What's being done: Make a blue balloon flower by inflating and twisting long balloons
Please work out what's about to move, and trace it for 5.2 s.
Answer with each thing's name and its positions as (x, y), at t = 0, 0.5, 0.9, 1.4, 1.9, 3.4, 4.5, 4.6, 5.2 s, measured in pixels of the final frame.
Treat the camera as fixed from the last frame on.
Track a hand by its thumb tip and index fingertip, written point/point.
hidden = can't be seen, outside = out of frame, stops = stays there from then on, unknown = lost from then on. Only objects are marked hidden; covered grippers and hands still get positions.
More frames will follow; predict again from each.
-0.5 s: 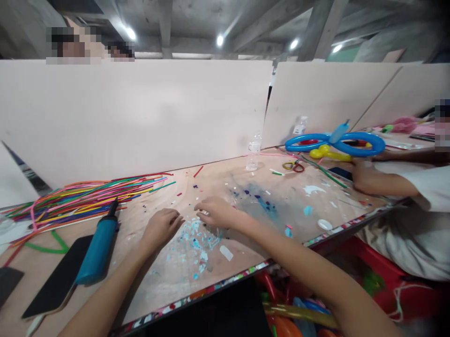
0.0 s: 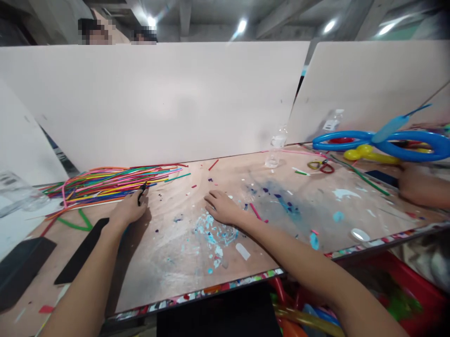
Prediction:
blue hand pump: (141, 197) (141, 197) (141, 197) (141, 197) (141, 197) (141, 197) (144, 229) (174, 228) (204, 213)
uninflated yellow long balloon: hidden hidden hidden hidden hidden hidden (158, 162) (166, 171) (191, 164)
uninflated teal balloon: (180, 177) (180, 177) (180, 177) (180, 177) (180, 177) (191, 152) (207, 158) stops
left hand: (146, 201)/(143, 192) (148, 201)/(149, 189) (154, 199)/(154, 193) (170, 201)/(172, 199) (169, 202)/(173, 202) (183, 195)/(185, 199) (160, 162)/(160, 164) (166, 169)/(167, 171) (198, 160)/(194, 160)
right hand: (207, 206)/(206, 202) (208, 207)/(206, 202) (207, 206)/(206, 203) (208, 209)/(204, 210) (208, 211)/(205, 210) (194, 156)/(192, 155) (136, 210)/(141, 201) (161, 205)/(164, 201) (193, 175)/(194, 167)

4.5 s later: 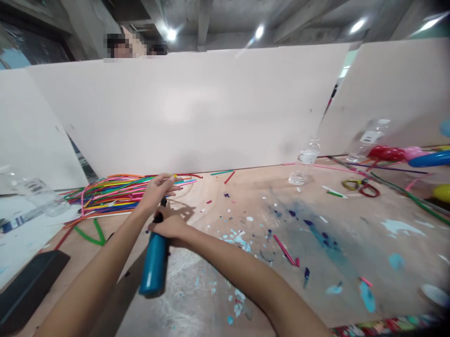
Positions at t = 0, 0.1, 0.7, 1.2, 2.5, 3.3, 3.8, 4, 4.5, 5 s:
blue hand pump: (155, 257) (187, 260) (219, 246) (243, 277) (222, 269) (226, 278) (218, 285) (209, 288) stops
uninflated yellow long balloon: (174, 179) (181, 189) (208, 180) (230, 178) (220, 175) (227, 180) (225, 185) (225, 200) (220, 191) (216, 183)
left hand: (175, 179)/(175, 180) (182, 187)/(182, 188) (216, 177)/(211, 176) (238, 178)/(230, 174) (226, 167)/(218, 163) (235, 178)/(230, 172) (233, 185)/(229, 176) (228, 187)/(227, 177) (221, 196)/(224, 170) (218, 192)/(222, 172)
right hand: (148, 228)/(153, 218) (174, 226)/(177, 220) (210, 194)/(211, 184) (229, 192)/(228, 178) (212, 205)/(216, 203) (219, 222)/(241, 230) (213, 211)/(234, 226) (224, 216)/(240, 222) (224, 192)/(223, 189) (222, 195)/(222, 194)

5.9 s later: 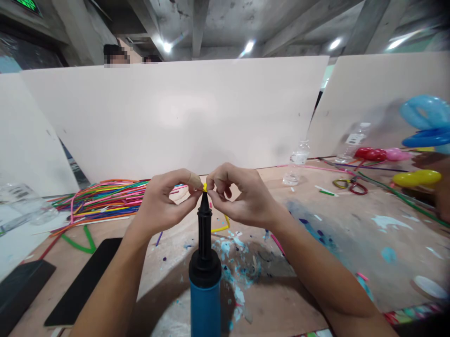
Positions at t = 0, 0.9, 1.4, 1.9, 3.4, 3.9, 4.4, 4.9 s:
blue balloon flower: (429, 126) (429, 126) (429, 126) (429, 126) (306, 193) (271, 180) (205, 108) (187, 133)
uninflated yellow long balloon: (225, 223) (221, 228) (221, 230) (221, 232) (228, 229) stops
left hand: (197, 195)/(202, 193) (193, 201)/(186, 206) (194, 201)/(185, 204) (196, 205)/(197, 198) (198, 212)/(194, 215) (198, 184)/(201, 174) (189, 162)/(187, 158) (198, 176)/(194, 176)
right hand: (214, 195)/(222, 194) (214, 193)/(220, 208) (213, 199)/(222, 211) (214, 201)/(220, 215) (312, 191)/(314, 175) (279, 197)/(276, 187) unknown

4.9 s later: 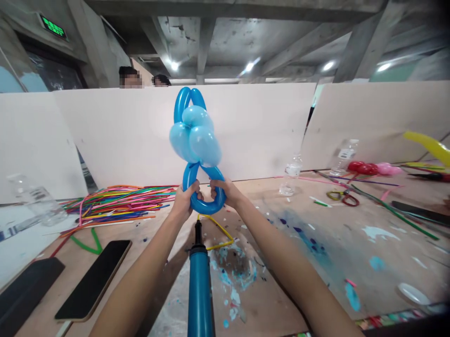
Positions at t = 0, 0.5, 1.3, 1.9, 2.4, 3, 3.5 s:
blue balloon flower: (195, 148) (196, 150) (184, 139) hidden hidden hidden hidden
left hand: (201, 183)/(197, 183) (198, 183)/(197, 182) (179, 174)/(178, 180) unknown
right hand: (210, 182)/(212, 183) (213, 178)/(214, 177) (244, 162)/(226, 170) (228, 170)/(218, 173) (210, 191)/(208, 194) (208, 219)/(213, 219) (208, 218)/(204, 219)

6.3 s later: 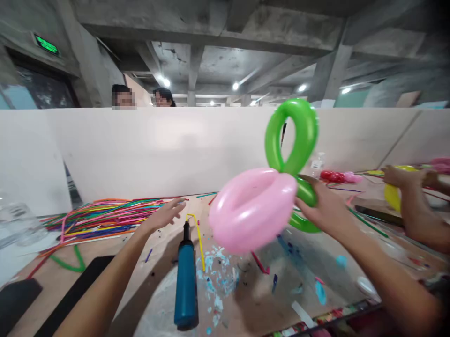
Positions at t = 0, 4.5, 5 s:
pink and green balloon flower: (274, 183) (75, 219) (75, 219)

